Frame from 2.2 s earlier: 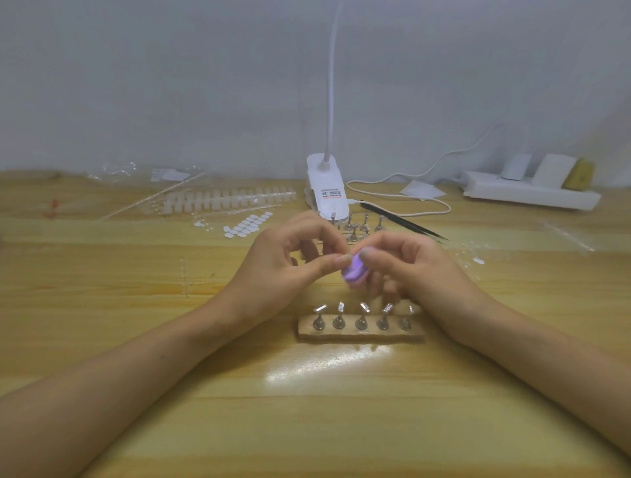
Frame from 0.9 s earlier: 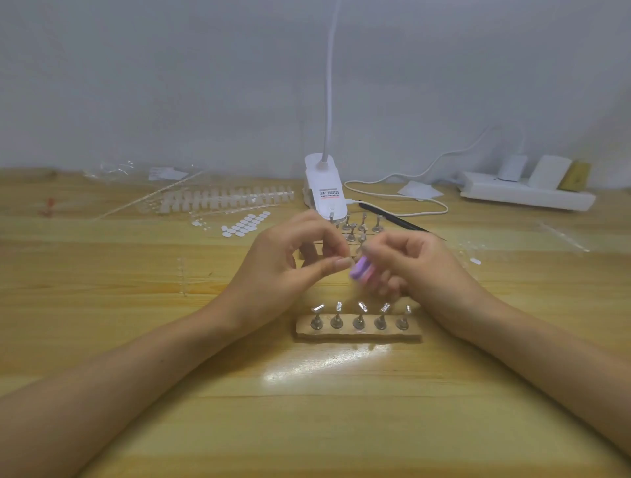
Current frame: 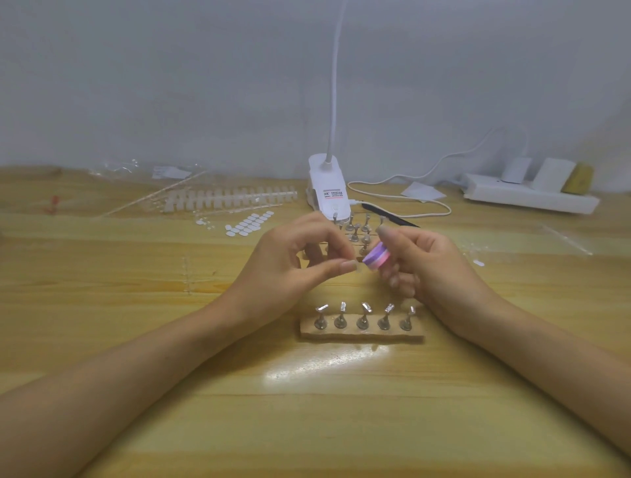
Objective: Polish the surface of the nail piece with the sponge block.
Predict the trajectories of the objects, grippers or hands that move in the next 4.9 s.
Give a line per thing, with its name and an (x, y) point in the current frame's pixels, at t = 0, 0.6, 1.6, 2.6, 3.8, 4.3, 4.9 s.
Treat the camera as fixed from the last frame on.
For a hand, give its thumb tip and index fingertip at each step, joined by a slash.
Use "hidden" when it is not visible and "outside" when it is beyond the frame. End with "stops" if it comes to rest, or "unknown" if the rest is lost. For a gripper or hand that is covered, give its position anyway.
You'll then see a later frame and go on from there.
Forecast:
purple and pink sponge buffer block: (377, 256) (364, 275) (371, 256) (358, 277) (370, 266) (371, 278) (377, 282)
right hand: (374, 234)/(363, 260) (362, 244)/(357, 269) (369, 238)/(356, 257) (361, 253)/(350, 264) (369, 241)/(361, 263) (360, 271)/(369, 273) (345, 279)/(344, 257)

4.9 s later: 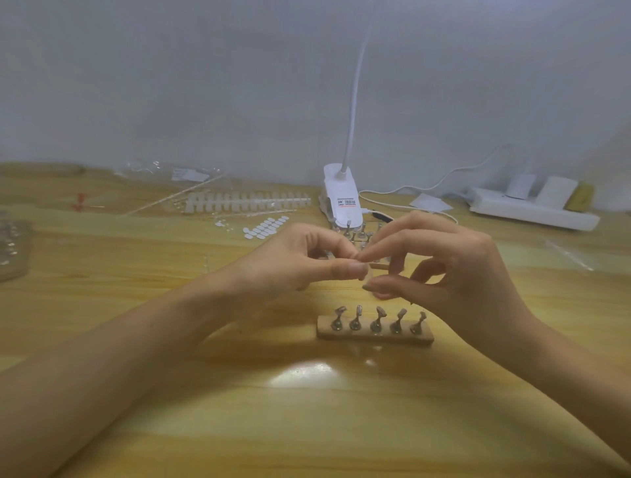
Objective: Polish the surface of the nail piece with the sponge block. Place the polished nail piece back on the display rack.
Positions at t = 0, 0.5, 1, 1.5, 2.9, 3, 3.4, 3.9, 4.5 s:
clear nail piece: (366, 265) (360, 297) (338, 312) stops
clear strip of nail tips: (473, 272) (473, 272) (473, 272) (473, 272) (473, 272) (473, 272) (473, 272) (464, 284) (369, 256)
left hand: (375, 271)/(363, 278) (343, 332)/(364, 281) (346, 321)/(369, 264) (346, 321)/(365, 264) (340, 335)/(375, 262) (331, 340)/(371, 264) (319, 324)/(358, 267) (320, 238)/(332, 240) (365, 236)/(376, 230)
right hand: (365, 284)/(363, 263) (361, 309)/(362, 289) (335, 326)/(343, 305) (327, 323)/(336, 305) (386, 279)/(372, 279) (413, 231)/(409, 216) (449, 272)/(452, 267) (446, 286)/(455, 276) (349, 230)/(371, 230)

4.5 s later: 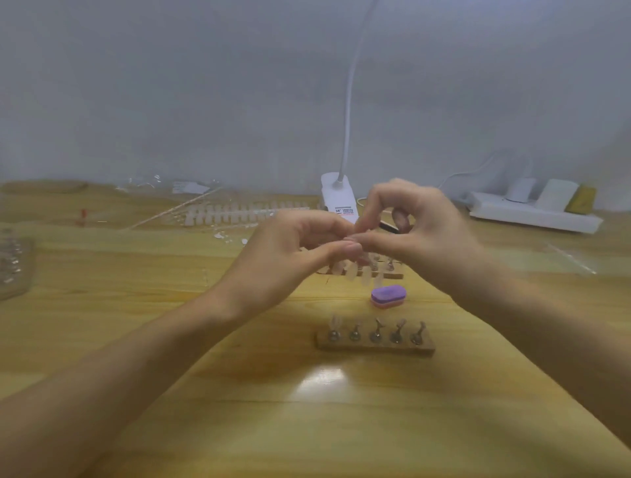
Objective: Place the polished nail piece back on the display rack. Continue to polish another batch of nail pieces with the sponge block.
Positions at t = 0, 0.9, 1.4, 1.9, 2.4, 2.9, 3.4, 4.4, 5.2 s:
purple and pink sponge buffer block: (388, 296) (388, 296) (388, 296) (396, 286) (373, 278) (376, 273) (373, 282) (372, 299) (374, 282)
clear nail piece: hidden (362, 263) (345, 269) (350, 292) (360, 272) (363, 273) (363, 272) (360, 281) (362, 281)
clear strip of nail tips: (359, 270) (359, 297) (359, 297) (359, 297) hidden hidden hidden hidden hidden
left hand: (360, 247)/(371, 240) (365, 259)/(358, 257) (350, 270)/(339, 275) (347, 295)/(340, 296) (360, 274)/(356, 278) (361, 276)/(359, 278) (361, 276)/(358, 277) (359, 286)/(352, 289) (362, 285)/(356, 286)
right hand: (344, 241)/(365, 241) (352, 277)/(382, 247) (381, 273)/(379, 265) (392, 293)/(386, 282) (376, 288)/(375, 256) (373, 278)/(384, 248) (373, 280)/(382, 250) (378, 296)/(366, 265) (382, 279)/(372, 244)

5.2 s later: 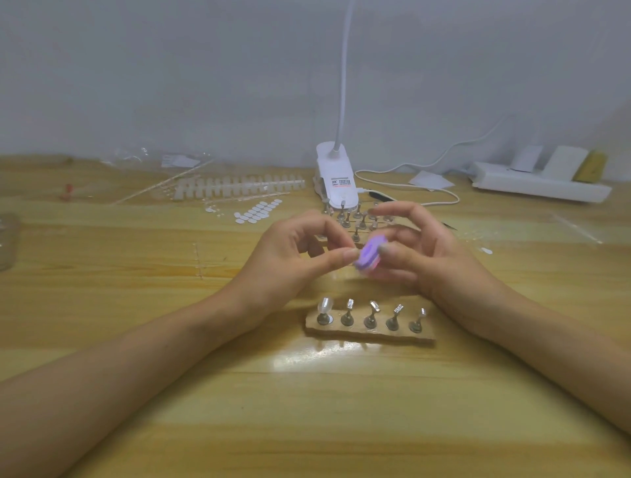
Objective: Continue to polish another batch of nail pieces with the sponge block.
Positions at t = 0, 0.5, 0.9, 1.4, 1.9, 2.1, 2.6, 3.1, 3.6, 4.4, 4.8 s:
purple and pink sponge buffer block: (371, 253) (368, 259) (379, 243) (369, 261) (362, 270) (363, 275) (367, 274) (374, 260) (372, 263) (369, 278) (372, 262)
clear nail piece: (358, 251) (356, 249) (359, 252) (357, 252) (356, 252) (357, 254) (361, 261) (363, 265) (361, 260) stops
right hand: (379, 249)/(368, 213) (374, 254)/(362, 215) (386, 245)/(383, 222) (375, 251)/(374, 228) (372, 257)/(368, 232) (372, 261)/(372, 242) (371, 264)/(370, 241) (381, 251)/(373, 229) (371, 254)/(375, 224) (370, 264)/(368, 236) (375, 255)/(369, 229)

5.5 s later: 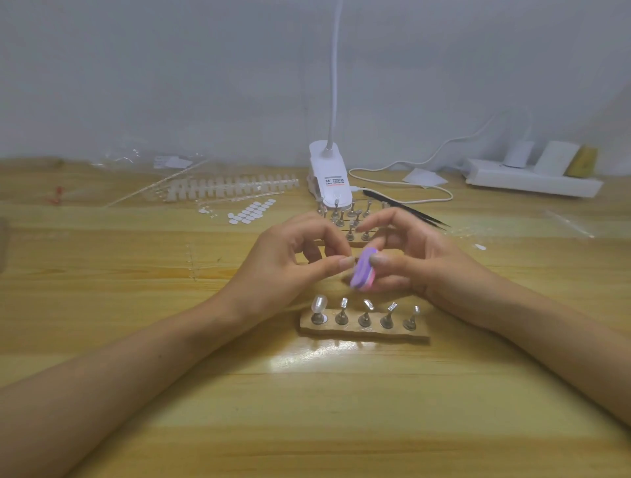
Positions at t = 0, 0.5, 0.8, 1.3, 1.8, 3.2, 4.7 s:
purple and pink sponge buffer block: (364, 269) (376, 261) (377, 259) (374, 241) (365, 262) (355, 273) (366, 252)
clear nail piece: (354, 259) (349, 246) (350, 250) stops
left hand: (355, 263)/(346, 263) (352, 248)/(343, 254) (353, 252)/(344, 255) (354, 254)/(347, 255) (352, 258)/(347, 257) (358, 255)/(347, 254) (355, 251)/(346, 254)
right hand: (365, 257)/(356, 229) (372, 245)/(368, 248) (372, 259)/(370, 253) (374, 240)/(369, 245) (362, 260)/(360, 262) (358, 265)/(353, 271) (366, 251)/(355, 264)

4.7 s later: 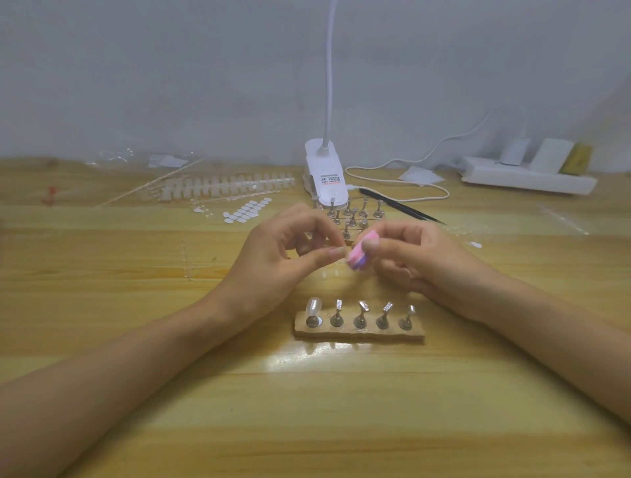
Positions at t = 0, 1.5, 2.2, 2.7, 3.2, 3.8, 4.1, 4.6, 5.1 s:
purple and pink sponge buffer block: (362, 250) (354, 270) (353, 275) (352, 267) (363, 250) (350, 271) (358, 265) (365, 281) (365, 281)
clear nail piece: (346, 249) (346, 252) (348, 256) (347, 254) (347, 253) (343, 250) (345, 251) (341, 253) (338, 226)
left hand: (350, 250)/(342, 252) (348, 255)/(343, 256) (347, 256)/(343, 257) (346, 256)/(342, 256) (350, 255)/(345, 256) (342, 251)/(339, 253) (348, 252)/(343, 254) (346, 250)/(336, 259) (351, 223)/(350, 239)
right hand: (362, 250)/(351, 263) (350, 266)/(349, 272) (349, 276)/(347, 273) (349, 268)/(345, 269) (363, 252)/(352, 254) (352, 270)/(346, 264) (360, 274)/(359, 258) (361, 268)/(352, 236) (334, 240)/(336, 220)

